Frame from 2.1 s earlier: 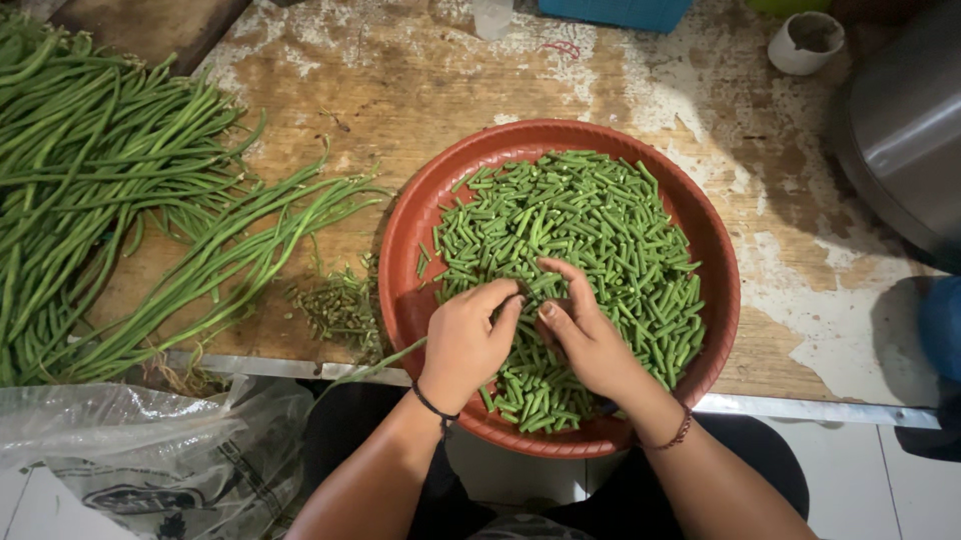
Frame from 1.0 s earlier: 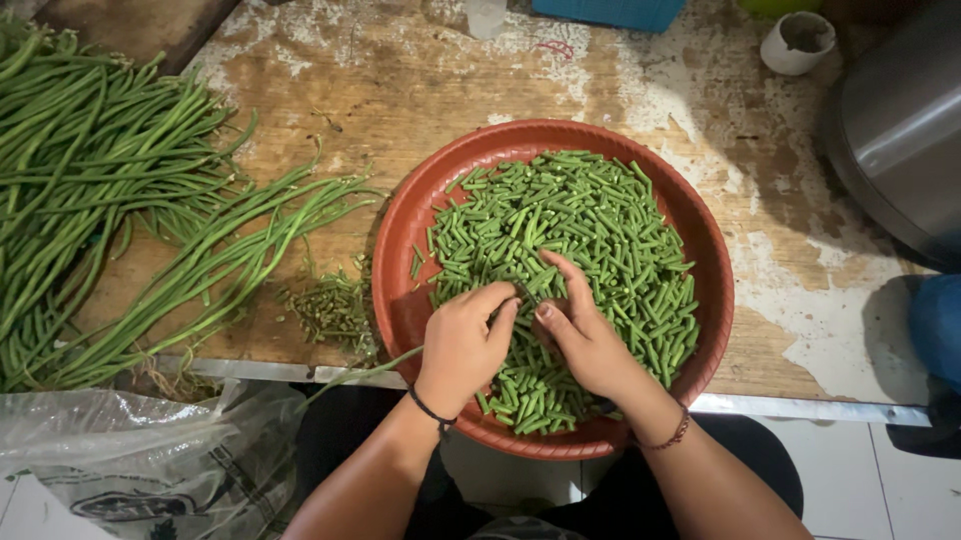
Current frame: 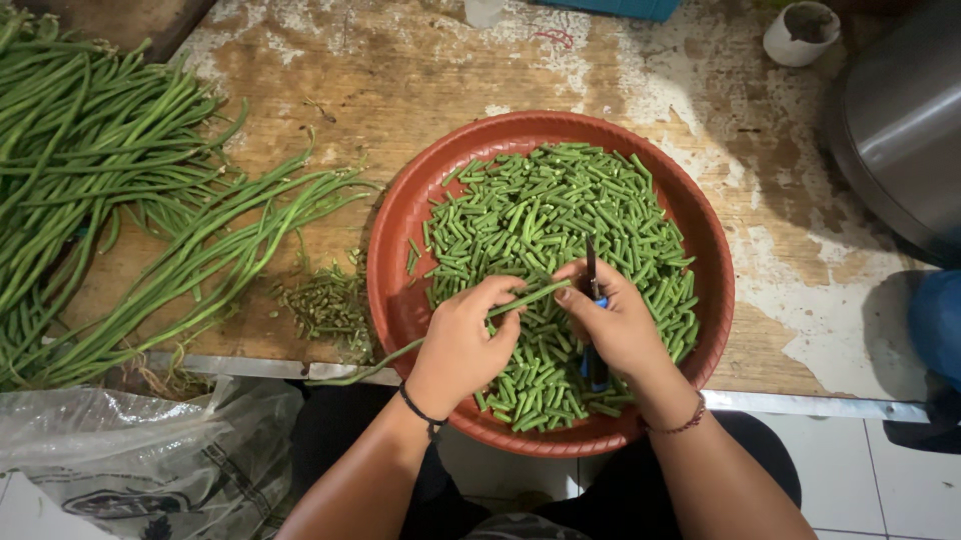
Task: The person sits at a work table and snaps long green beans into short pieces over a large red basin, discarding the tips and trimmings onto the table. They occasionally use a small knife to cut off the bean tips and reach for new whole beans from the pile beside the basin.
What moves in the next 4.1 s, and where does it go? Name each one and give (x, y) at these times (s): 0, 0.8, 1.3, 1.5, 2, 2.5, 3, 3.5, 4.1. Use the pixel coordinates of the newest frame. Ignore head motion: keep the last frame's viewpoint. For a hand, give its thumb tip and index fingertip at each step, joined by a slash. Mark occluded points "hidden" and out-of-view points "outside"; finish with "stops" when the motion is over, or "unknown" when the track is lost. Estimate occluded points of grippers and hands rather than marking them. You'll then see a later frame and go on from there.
long green bean: (426, 339) (411, 365) (420, 360) (426, 360) (419, 344) (427, 342) (420, 332) (424, 332) (449, 308)
small blue-handled knife: (595, 312) (572, 336) (564, 341) (568, 347) (573, 337) (568, 341) (580, 335) (564, 338) (573, 332)
right hand: (560, 296)/(557, 283) (548, 311)/(546, 251) (544, 305)/(544, 257) (548, 312)/(535, 273) (548, 313)/(545, 260) (550, 310)/(547, 267) (558, 306)/(555, 252) (544, 313)/(544, 261) (557, 301)/(545, 271)

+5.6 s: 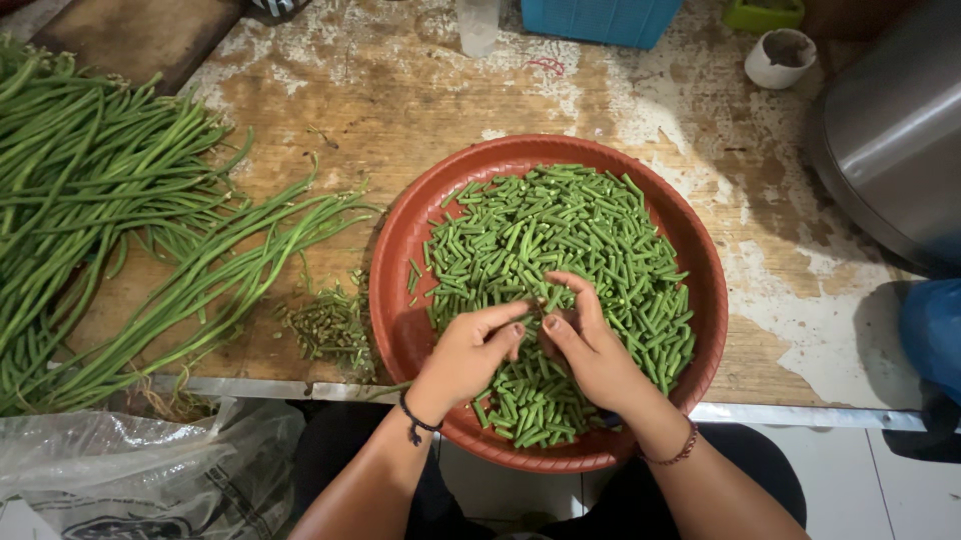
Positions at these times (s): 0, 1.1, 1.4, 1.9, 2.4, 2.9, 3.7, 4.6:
long green bean: (458, 360) (461, 352) (464, 356) (473, 338) (468, 343) (475, 335) (499, 315) (507, 303)
left hand: (516, 326)/(532, 304) (510, 318)/(520, 315) (516, 321)/(519, 324) (511, 319)/(515, 296) (508, 316)/(511, 313) (517, 324)/(519, 319) (506, 318)/(508, 307) (502, 314)/(511, 293)
right hand: (547, 322)/(546, 279) (538, 332)/(535, 286) (541, 327)/(541, 293) (537, 337)/(525, 298) (537, 338)/(532, 281) (535, 330)/(532, 289) (541, 336)/(537, 273) (551, 316)/(540, 280)

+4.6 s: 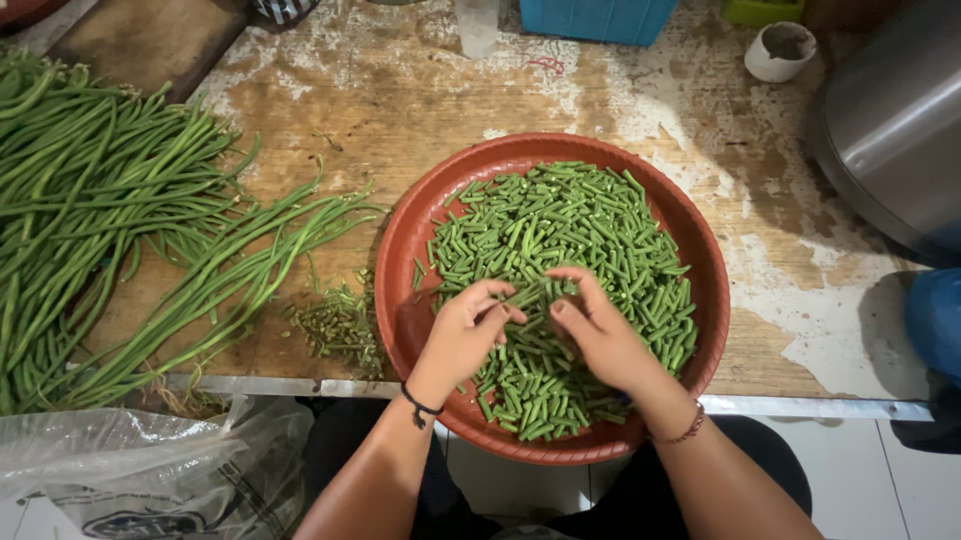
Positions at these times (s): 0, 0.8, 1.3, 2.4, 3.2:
long green bean: (510, 300) (521, 307) (513, 305) (516, 298) (532, 300)
small blue-handled knife: (577, 339) (563, 338) (562, 340) (574, 343) (557, 343)
left hand: (506, 310)/(515, 290) (516, 316)/(526, 314) (511, 313)/(518, 306) (506, 310)/(515, 305) (518, 314)/(536, 306)
right hand: (554, 311)/(543, 276) (544, 317)/(549, 294) (545, 317)/(537, 284) (549, 316)/(537, 284) (538, 320)/(536, 299)

